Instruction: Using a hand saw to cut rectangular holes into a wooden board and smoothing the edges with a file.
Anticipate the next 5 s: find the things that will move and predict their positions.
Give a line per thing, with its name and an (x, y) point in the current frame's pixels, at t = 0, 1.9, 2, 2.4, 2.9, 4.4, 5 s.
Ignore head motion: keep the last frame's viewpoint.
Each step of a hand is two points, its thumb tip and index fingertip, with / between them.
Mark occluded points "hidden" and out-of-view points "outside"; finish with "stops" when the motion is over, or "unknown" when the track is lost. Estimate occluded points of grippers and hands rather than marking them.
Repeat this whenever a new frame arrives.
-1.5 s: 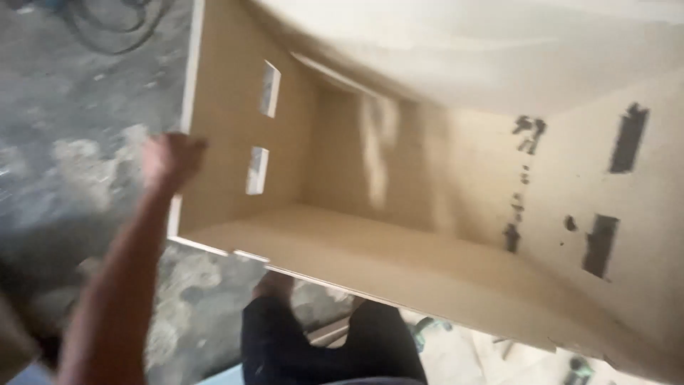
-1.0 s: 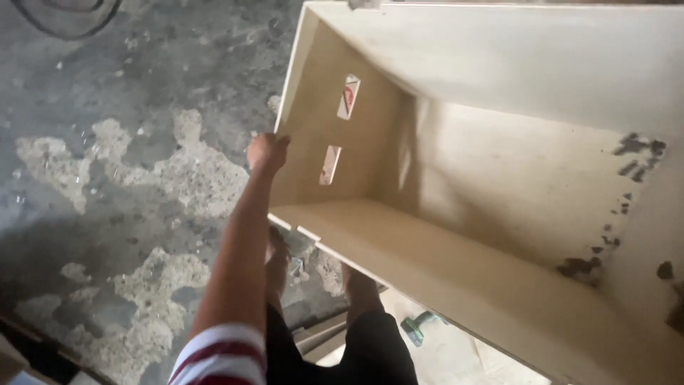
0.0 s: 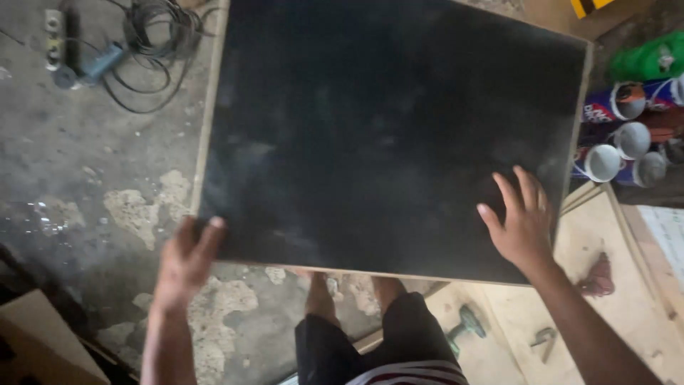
plywood box with black laminated panel: (390, 139) (406, 127) stops
long metal file with yellow handle: hidden (484, 204) (481, 196) (465, 214) (512, 201) (479, 161) (481, 159)
right hand: (481, 204)/(495, 174) (484, 199)/(484, 195) (483, 195)/(480, 195) (460, 213)/(457, 220) (527, 220)/(523, 235) (486, 170)/(485, 160) (484, 164)/(480, 149)

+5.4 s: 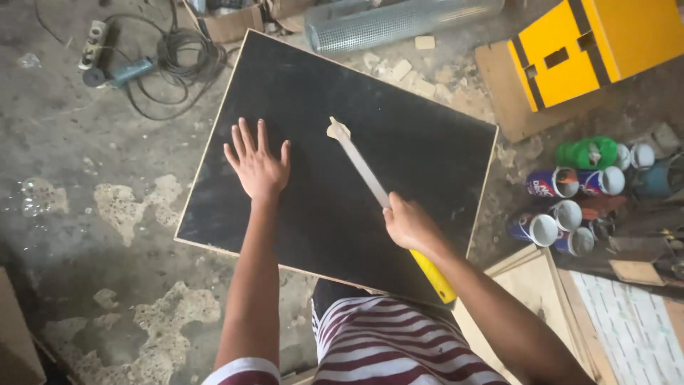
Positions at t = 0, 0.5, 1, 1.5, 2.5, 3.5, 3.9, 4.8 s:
long metal file with yellow handle: (390, 209) (379, 208) (367, 217) (346, 311) (306, 333) (265, 332) (304, 331) (389, 253)
left hand: (288, 142)/(262, 122) (283, 144)/(259, 124) (287, 146)/(264, 125) (275, 149)/(269, 115) (274, 149)/(269, 115) (239, 153)/(257, 124) (240, 152)/(258, 123) (243, 133)/(242, 99)
right hand: (386, 211)/(391, 200) (372, 204)/(379, 195) (359, 218)/(364, 211) (343, 319)/(347, 323) (298, 331)/(306, 338) (259, 332)/(256, 341) (299, 328)/(297, 328) (364, 241)/(364, 231)

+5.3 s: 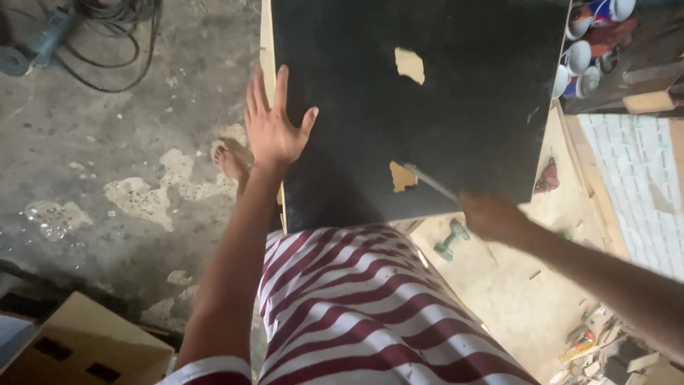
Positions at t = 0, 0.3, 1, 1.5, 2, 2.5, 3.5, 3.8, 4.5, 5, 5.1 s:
long metal file with yellow handle: (481, 212) (462, 220) (447, 224) (434, 223) (428, 227) (425, 230) (414, 244) (383, 251) (366, 243) (368, 234) (390, 225)
left hand: (317, 107)/(282, 68) (308, 111)/(275, 70) (306, 111)/(276, 73) (307, 105)/(277, 68) (307, 104)/(277, 66) (307, 98)/(277, 66) (305, 114)/(287, 65) (308, 111)/(298, 74) (292, 116)/(302, 103) (479, 38)/(508, 4) (484, 31)/outside
right hand: (471, 215)/(470, 209) (441, 204)/(443, 208) (418, 211)/(415, 208) (403, 203)/(405, 208) (404, 200)/(408, 216) (405, 206)/(409, 224) (405, 217)/(396, 228) (385, 223)/(379, 228) (371, 218)/(365, 222) (378, 213)/(372, 214) (401, 202)/(394, 196)

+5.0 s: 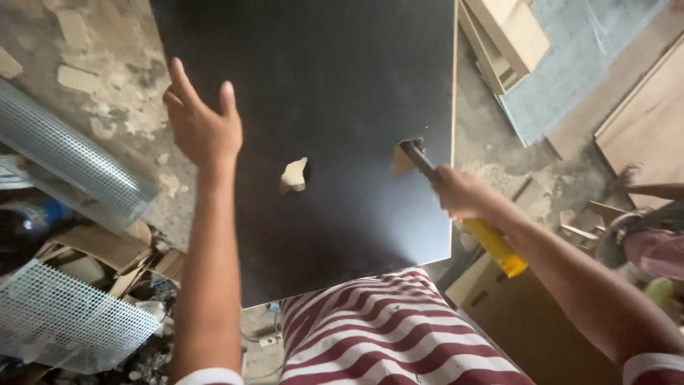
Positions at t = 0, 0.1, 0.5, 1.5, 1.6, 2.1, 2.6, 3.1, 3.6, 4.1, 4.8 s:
long metal file with yellow handle: (462, 209) (458, 195) (410, 176) (398, 179) (408, 174) (390, 189) (414, 188) (417, 188) (474, 186) (408, 172) (418, 209)
left hand: (224, 84)/(173, 62) (215, 83)/(165, 63) (210, 83)/(157, 64) (214, 85)/(159, 61) (215, 87)/(161, 63) (216, 89)/(160, 63) (215, 86)/(161, 62) (215, 87)/(162, 64) stops
right hand: (439, 190)/(439, 194) (431, 171)/(422, 173) (384, 150)/(394, 153) (372, 150)/(370, 154) (379, 145)/(377, 148) (370, 170)/(366, 171) (384, 160)/(383, 165) (388, 158)/(382, 163) (443, 163)/(448, 170) (375, 145)/(378, 144) (385, 179)/(386, 184)

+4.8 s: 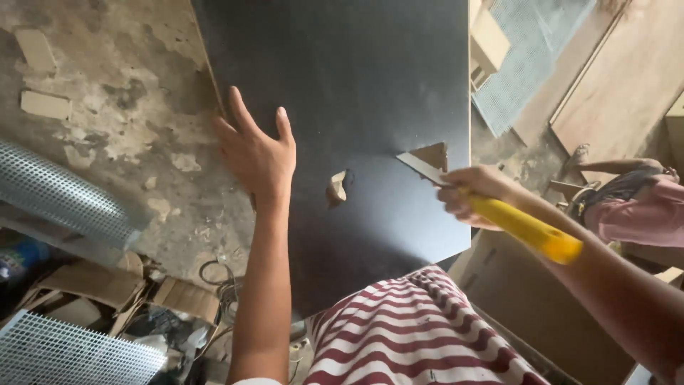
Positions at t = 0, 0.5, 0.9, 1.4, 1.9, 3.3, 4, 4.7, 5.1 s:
long metal file with yellow handle: (481, 205) (456, 202) (435, 218) (437, 215) (440, 230) (485, 218) (471, 211) (438, 231) (459, 233)
right hand: (443, 181)/(447, 186) (421, 178)/(431, 181) (411, 192)/(416, 197) (411, 191)/(410, 198) (415, 203)/(413, 208) (457, 210)/(452, 213) (426, 195)/(436, 208) (418, 213)/(413, 199) (437, 215)/(431, 218)

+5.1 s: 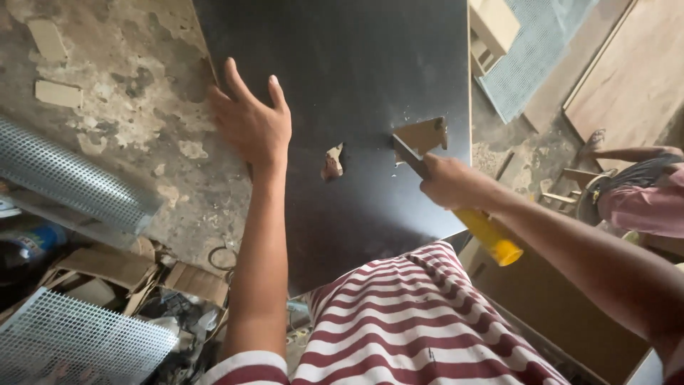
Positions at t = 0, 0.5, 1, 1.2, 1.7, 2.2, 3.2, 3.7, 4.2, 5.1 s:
long metal file with yellow handle: (453, 200) (484, 194) (485, 169) (473, 159) (478, 160) (483, 184) (485, 165) (490, 167) (531, 120) (487, 167)
right hand: (431, 182)/(426, 186) (450, 186)/(458, 196) (461, 169)/(448, 171) (455, 167)/(441, 159) (448, 159)/(454, 167) (487, 188)/(464, 175) (485, 165)/(467, 158) (477, 172)/(466, 158) (513, 123)/(502, 128) (467, 162)/(478, 178)

